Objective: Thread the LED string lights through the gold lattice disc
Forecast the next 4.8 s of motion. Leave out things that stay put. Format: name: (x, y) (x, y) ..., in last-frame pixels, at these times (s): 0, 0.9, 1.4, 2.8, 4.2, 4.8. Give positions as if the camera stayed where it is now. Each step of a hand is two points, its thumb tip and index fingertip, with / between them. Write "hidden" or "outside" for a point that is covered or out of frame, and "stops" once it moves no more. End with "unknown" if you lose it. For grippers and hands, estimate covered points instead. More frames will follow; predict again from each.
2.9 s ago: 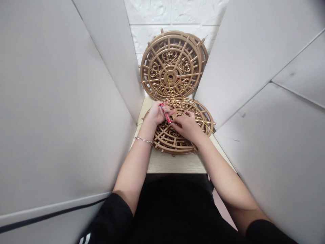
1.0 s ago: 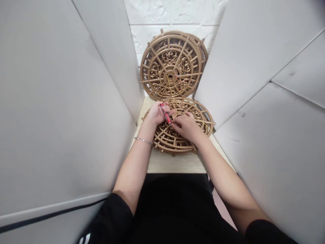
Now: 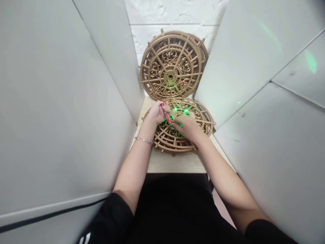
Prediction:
red AA battery: (167, 115) (167, 113) (166, 110) (163, 106) (167, 112) (167, 115)
thin wire LED string lights: (176, 110) (176, 110) (180, 106) (177, 103) (177, 99) (175, 101)
left hand: (164, 102)/(165, 102) (165, 102)/(166, 102) (164, 99)/(165, 98) (164, 91)/(167, 96) (169, 97)/(170, 106) (173, 95)/(172, 111)
right hand: (171, 124)/(172, 124) (175, 122)/(175, 123) (199, 100)/(188, 109) (185, 105)/(184, 108) (180, 97)/(180, 99) (178, 104)/(173, 105)

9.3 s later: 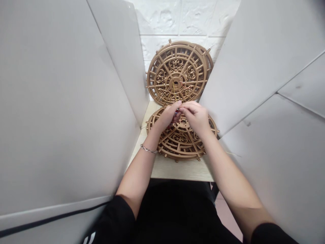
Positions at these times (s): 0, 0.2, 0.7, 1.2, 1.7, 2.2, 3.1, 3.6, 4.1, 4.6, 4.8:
red AA battery: (174, 119) (174, 119) (173, 119) (167, 117) (161, 115) (160, 113) (161, 114) (163, 113) (163, 114) (161, 114) (160, 113)
thin wire LED string lights: (180, 108) (180, 108) (180, 108) (183, 106) (178, 111) (181, 107) (173, 118) (173, 119) (173, 117) (177, 112) (180, 109)
left hand: (181, 101)/(178, 115) (182, 103)/(178, 115) (181, 105)/(177, 115) (167, 101)/(167, 109) (157, 102)/(154, 108) (155, 103)/(152, 109) (156, 104)/(154, 108) (158, 104)/(155, 108) (157, 104)/(156, 109) (155, 104)/(153, 109) (153, 105)/(152, 109)
right hand: (181, 108)/(177, 110) (182, 109)/(178, 110) (182, 108)/(178, 111) (204, 96)/(201, 90) (183, 113)/(187, 119) (194, 101)/(193, 103) (170, 122)/(173, 122) (170, 123)/(172, 123) (171, 122)/(168, 120) (179, 114)/(178, 115) (186, 107)/(183, 108)

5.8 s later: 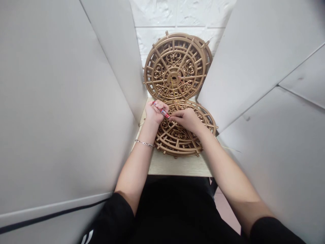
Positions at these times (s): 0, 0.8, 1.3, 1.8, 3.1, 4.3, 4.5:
thin wire LED string lights: (171, 116) (172, 116) (177, 107) (179, 110) (169, 117) (169, 115) (172, 112)
right hand: (169, 119)/(168, 120) (170, 118)/(168, 120) (226, 82)/(210, 82) (195, 119)/(194, 122) (167, 120)/(169, 121) (170, 116)/(168, 117) (172, 112)/(172, 113)

